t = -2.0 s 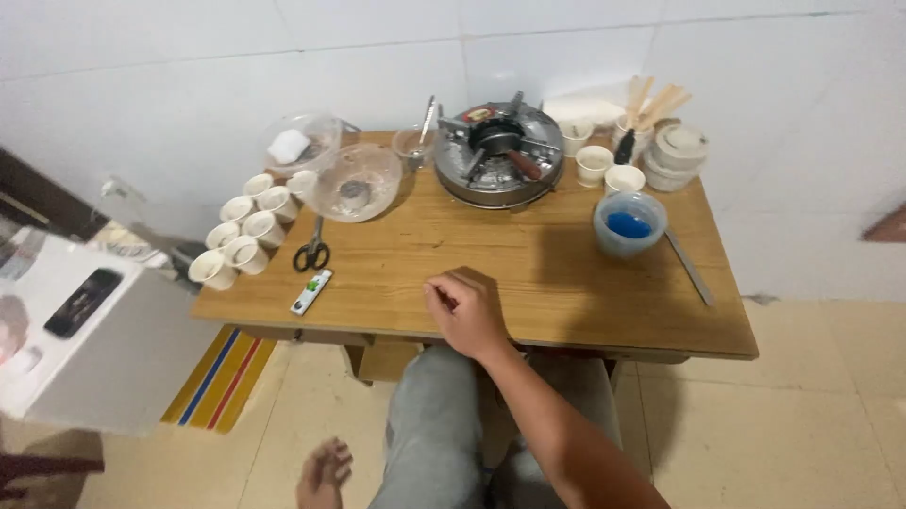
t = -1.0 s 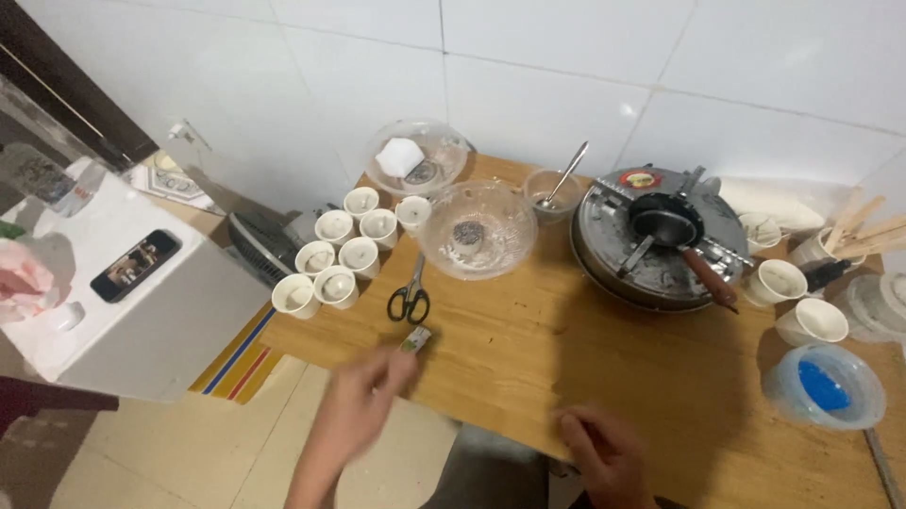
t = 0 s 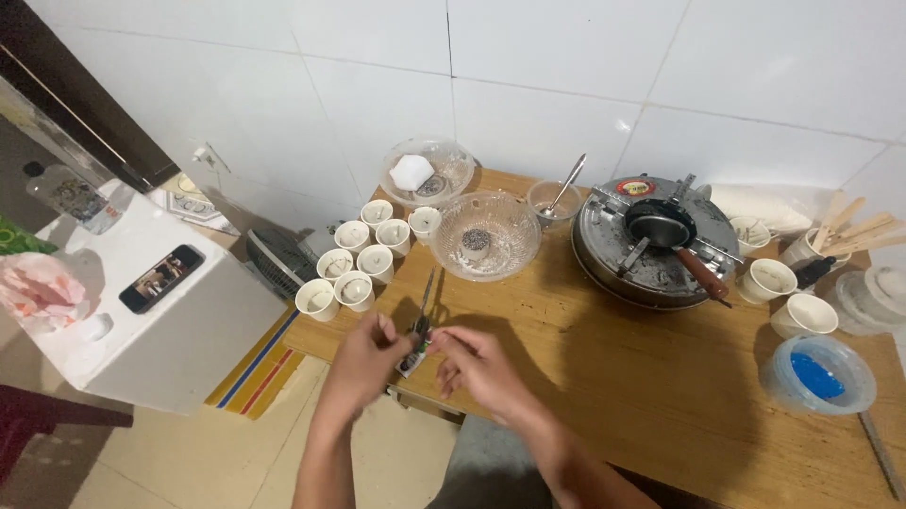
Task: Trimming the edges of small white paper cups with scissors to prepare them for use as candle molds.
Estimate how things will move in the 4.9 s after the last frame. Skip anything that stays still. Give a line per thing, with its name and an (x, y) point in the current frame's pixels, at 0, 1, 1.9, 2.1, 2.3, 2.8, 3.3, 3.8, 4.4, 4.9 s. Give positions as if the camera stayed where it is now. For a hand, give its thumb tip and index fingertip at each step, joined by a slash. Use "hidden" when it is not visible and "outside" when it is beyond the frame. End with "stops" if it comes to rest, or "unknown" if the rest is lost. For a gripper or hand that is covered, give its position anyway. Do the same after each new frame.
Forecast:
black-handled scissors: (422, 317) (641, 418) (697, 288) (693, 289) (706, 288) (686, 302) (686, 298) (674, 304) (642, 318) (689, 318)
clear ribbed plastic bowl: (484, 236) (493, 235) (604, 332) stops
small white cup-shaped candle: (476, 246) (485, 244) (588, 324) (590, 327) (585, 328) (569, 312) (549, 291) (441, 335) (456, 304) (553, 227)
left hand: (411, 339)/(392, 346) (458, 263)/(447, 255) (583, 340)/(577, 301) (590, 349)/(588, 303) (584, 348)/(582, 308) (577, 347)/(575, 299) (555, 316)/(540, 278) (447, 345)/(439, 332) (448, 315)/(441, 298) (543, 235)/(551, 223)
right hand: (441, 347)/(425, 338) (624, 455)/(610, 439) (681, 318)/(676, 311) (683, 308)/(677, 305) (690, 310)/(681, 304) (676, 314)/(664, 308) (673, 317)/(666, 316) (660, 324)/(655, 319) (627, 332)/(622, 330) (678, 341)/(673, 332)

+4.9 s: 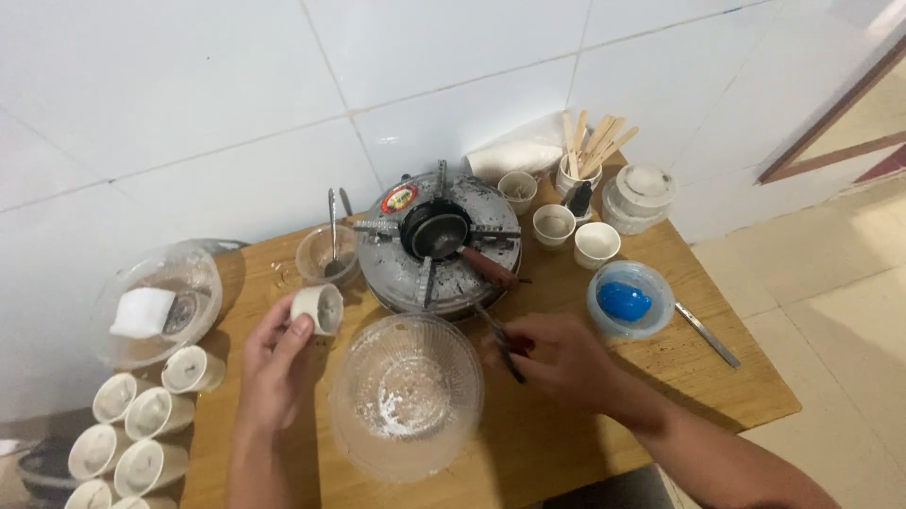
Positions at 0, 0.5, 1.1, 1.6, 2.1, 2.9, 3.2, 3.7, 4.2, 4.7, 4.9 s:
black-handled scissors: (495, 331) (575, 341) (469, 276) (474, 318) (497, 294) (464, 294) (479, 319) (476, 327) stops
small white cup-shaped candle: (317, 310) (361, 328) (412, 316) (385, 317) (411, 317) (431, 310) (402, 317) (410, 328) (408, 328) (402, 329) (401, 332)
left hand: (311, 325)/(322, 295) (360, 334)/(375, 310) (386, 326)/(390, 280) (376, 322)/(393, 286) (383, 332)/(406, 293) (411, 325)/(423, 276) (388, 336)/(390, 286) (395, 343)/(409, 301) (400, 347)/(407, 306) (391, 348)/(401, 310) (392, 350)/(405, 311)
right hand: (499, 358)/(491, 351) (564, 374)/(564, 363) (476, 318)/(478, 289) (471, 348)/(493, 332) (501, 324)/(514, 323) (481, 328)/(501, 332) (482, 350)/(487, 322) (489, 356)/(499, 332) (478, 361)/(504, 348) stops

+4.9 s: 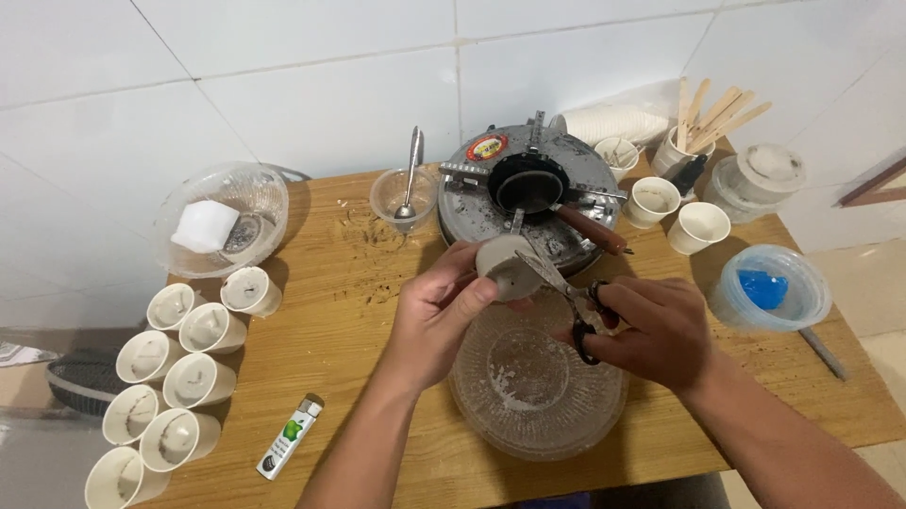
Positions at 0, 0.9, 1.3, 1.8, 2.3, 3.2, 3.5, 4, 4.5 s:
small white cup-shaped candle: (508, 267) (504, 267) (501, 266) (496, 264) (494, 263) (490, 262) (488, 262) (486, 264) (464, 258)
left hand: (502, 284)/(510, 248) (495, 281)/(507, 251) (481, 277)/(497, 248) (473, 275)/(489, 243) (470, 278)/(487, 247) (465, 274)/(480, 235) (465, 275)/(480, 238) (460, 274)/(478, 236) (431, 264)/(455, 223)
right hand: (562, 319)/(602, 316) (566, 313)/(605, 321) (564, 314)/(606, 329) (564, 309)/(611, 330) (562, 315)/(604, 329) (558, 320)/(601, 324) (558, 320)/(601, 324) (565, 316)/(596, 319) (586, 326)/(623, 326)

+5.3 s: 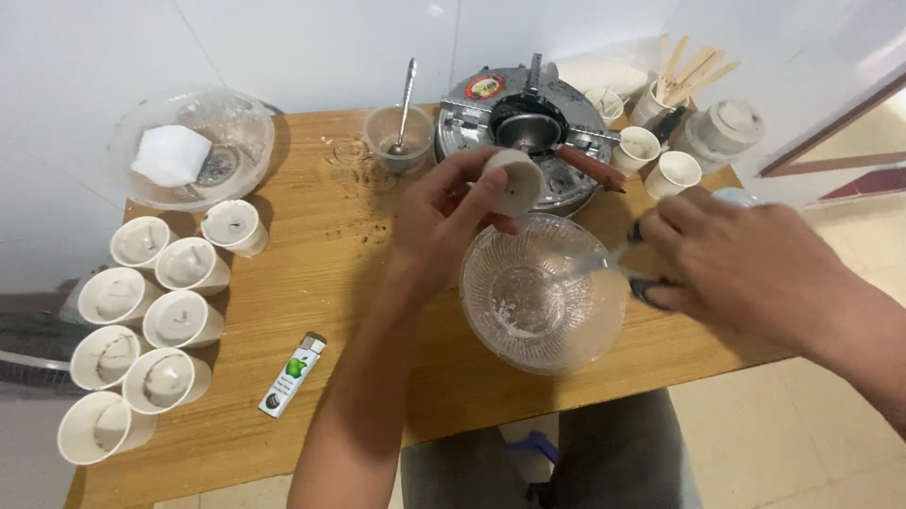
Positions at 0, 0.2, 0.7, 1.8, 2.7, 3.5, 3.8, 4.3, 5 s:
black-handled scissors: (612, 262) (642, 267) (602, 293) (594, 298) (598, 300) (600, 306) (604, 303) (606, 305) (598, 306)
small white cup-shaped candle: (512, 182) (523, 203) (569, 267) (553, 256) (557, 264) (574, 278) (563, 266) (561, 266) (565, 275)
left hand: (499, 176)/(509, 159) (516, 195)/(525, 184) (569, 262)/(557, 256) (553, 246)/(538, 249) (557, 258)/(540, 258) (564, 278)/(554, 268) (560, 267)/(546, 260) (556, 269)/(544, 261) (563, 281)/(548, 268)
right hand: (647, 300)/(666, 246) (651, 321)/(678, 298) (583, 346)/(630, 306) (587, 342)/(633, 339) (586, 344)/(646, 345) (589, 350)/(646, 346) (596, 352)/(655, 351) (605, 351)/(655, 351) (586, 349)/(643, 349)

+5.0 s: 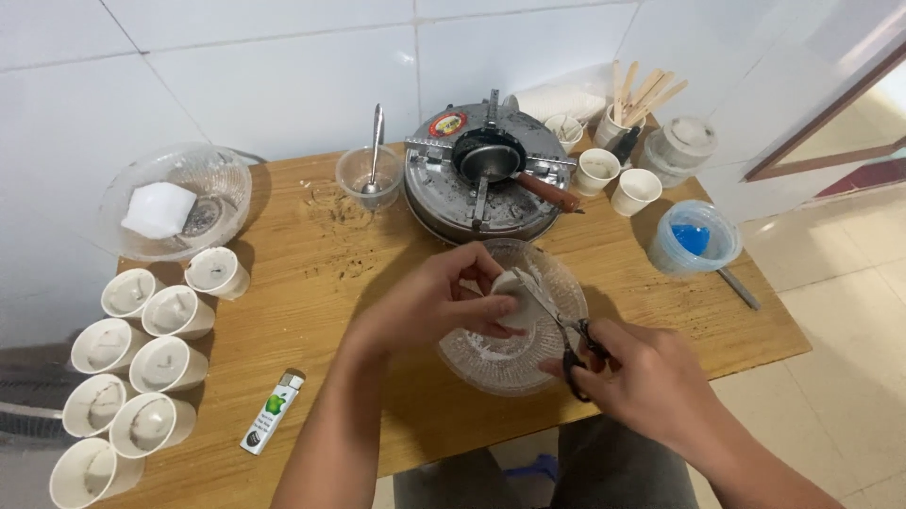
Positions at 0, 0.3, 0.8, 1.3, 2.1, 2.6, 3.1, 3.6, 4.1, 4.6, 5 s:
black-handled scissors: (561, 325) (564, 326) (564, 330) (562, 330) (558, 327) (561, 326) (565, 331) (571, 332) (580, 335) (589, 297) (578, 300)
small white cup-shaped candle: (515, 300) (509, 293) (510, 299) (509, 298) (517, 309) (521, 307) (519, 307) (512, 302) (505, 306) (490, 269) (516, 295)
left hand: (513, 305)/(499, 294) (505, 298)/(493, 288) (507, 306)/(496, 292) (507, 308)/(497, 294) (513, 318)/(504, 301) (517, 315)/(507, 298) (514, 317)/(501, 300) (510, 308)/(497, 296) (506, 311)/(495, 301) (498, 287)/(486, 271) (525, 315)/(506, 300)
right hand: (552, 369)/(606, 365) (556, 374)/(612, 369) (557, 375)/(615, 372) (550, 376)/(611, 375) (546, 372)/(608, 371) (547, 373)/(608, 371) (551, 376)/(611, 375) (563, 375)/(628, 376) (585, 375)/(644, 380) (624, 333)/(638, 274) (612, 331)/(632, 287)

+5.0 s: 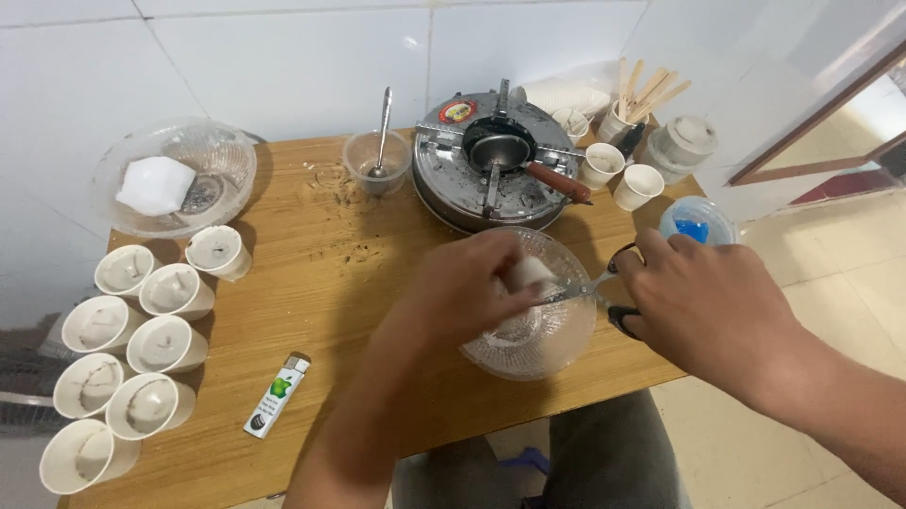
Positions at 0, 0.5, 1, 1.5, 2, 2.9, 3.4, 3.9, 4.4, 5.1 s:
black-handled scissors: (589, 287) (594, 289) (621, 248) (632, 249) (616, 287) (684, 216) (632, 182) (586, 258) (583, 268) (575, 270)
small white cup-shaped candle: (532, 279) (549, 294) (498, 243) (624, 329) (578, 266) (722, 214) (545, 209) (538, 234) (546, 238) (547, 244)
left hand: (540, 299)/(522, 283) (547, 308)/(527, 290) (522, 263)/(502, 248) (629, 336)/(609, 311) (582, 266)/(567, 241) (739, 212)/(698, 182) (546, 194)/(541, 189) (541, 226)/(538, 217) (542, 238)/(544, 219) (541, 234)/(559, 218)
right hand: (622, 317)/(642, 275) (619, 327)/(644, 275) (624, 312)/(679, 256) (657, 293)/(673, 300) (640, 292)/(639, 254) (658, 215)/(646, 251) (611, 184)/(582, 201) (606, 297)/(558, 199) (583, 275)/(560, 213) (563, 269)/(557, 214)

